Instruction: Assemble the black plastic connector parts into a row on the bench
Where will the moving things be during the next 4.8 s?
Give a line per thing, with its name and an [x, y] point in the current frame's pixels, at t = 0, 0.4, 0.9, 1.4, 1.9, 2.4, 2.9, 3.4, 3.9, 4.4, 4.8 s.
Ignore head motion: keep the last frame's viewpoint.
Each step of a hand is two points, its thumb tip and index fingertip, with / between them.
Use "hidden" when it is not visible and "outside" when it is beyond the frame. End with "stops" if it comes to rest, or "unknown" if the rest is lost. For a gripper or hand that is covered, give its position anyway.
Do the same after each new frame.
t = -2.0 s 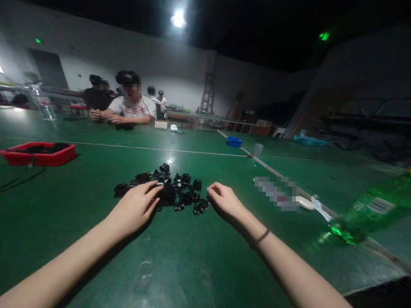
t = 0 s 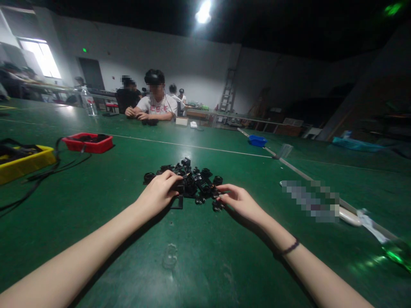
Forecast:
black rectangular plastic frame: [176, 204] [176, 204] [176, 204] [176, 204] [176, 204] [179, 204] [180, 206] [182, 210] [188, 215] stops
right hand: [220, 197]/[215, 189] [222, 193]/[218, 187] [217, 200]/[215, 199] [214, 200]/[210, 191] [193, 227]/[183, 212] [190, 230]/[180, 214] [189, 233]/[179, 216] [193, 225]/[187, 217] [197, 221]/[195, 222] [197, 221]/[193, 219] [210, 202]/[220, 180]

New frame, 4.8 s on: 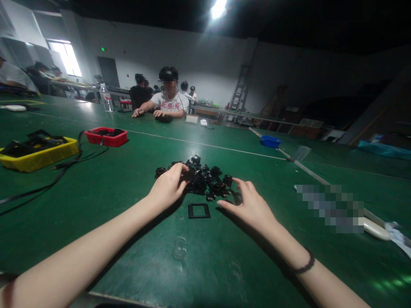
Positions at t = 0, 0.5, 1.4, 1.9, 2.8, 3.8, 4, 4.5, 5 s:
black rectangular plastic frame: [199, 211] [199, 211] [199, 211] [199, 211] [199, 211] [199, 211] [199, 211] [188, 191] [187, 189]
left hand: [185, 181]/[189, 173] [196, 192]/[196, 185] [202, 206]/[199, 188] [188, 187]/[189, 181] [180, 181]/[184, 173] [172, 178]/[184, 171] [175, 177]/[184, 170] [178, 181]/[186, 172] [181, 181]/[186, 175]
right hand: [220, 200]/[230, 179] [218, 201]/[227, 176] [207, 189]/[212, 165] [197, 183]/[205, 162] [197, 178]/[205, 166] [186, 190]/[185, 188] [186, 192]/[184, 189] [185, 195]/[183, 189] [187, 195]/[186, 193]

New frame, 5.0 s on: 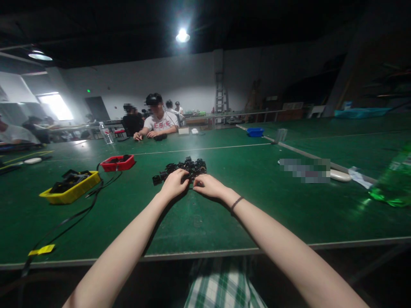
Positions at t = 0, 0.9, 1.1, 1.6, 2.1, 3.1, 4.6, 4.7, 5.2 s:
black rectangular plastic frame: [193, 184] [193, 185] [193, 185] [194, 185] [195, 177] [195, 176] stops
left hand: [187, 180]/[190, 175] [188, 180]/[187, 173] [186, 179]/[188, 171] [187, 178]/[190, 171] [188, 177]/[191, 170] [189, 179]/[193, 172] [192, 180]/[194, 169] [192, 180]/[194, 169] [193, 182]/[193, 166]
right hand: [194, 189]/[193, 188] [195, 189]/[194, 189] [195, 189]/[194, 186] [195, 189]/[195, 183] [198, 181]/[198, 175] [198, 181]/[198, 174] [197, 180]/[197, 171] [197, 179]/[197, 170] [196, 177]/[199, 169]

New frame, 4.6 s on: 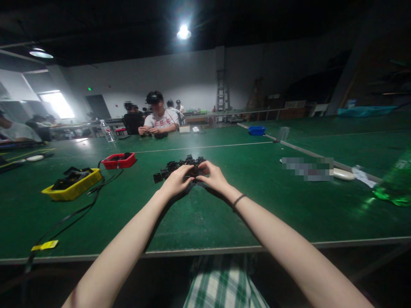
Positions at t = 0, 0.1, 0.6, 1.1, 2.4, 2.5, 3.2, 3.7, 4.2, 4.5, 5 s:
right hand: [198, 178]/[198, 169] [198, 177]/[199, 168] [197, 174]/[200, 167] [197, 175]/[199, 166] [199, 171]/[203, 161] [197, 172]/[202, 162] [194, 176]/[198, 166] [194, 176]/[197, 170] [194, 173]/[198, 166] [195, 172]/[199, 165] [197, 169]/[198, 166]

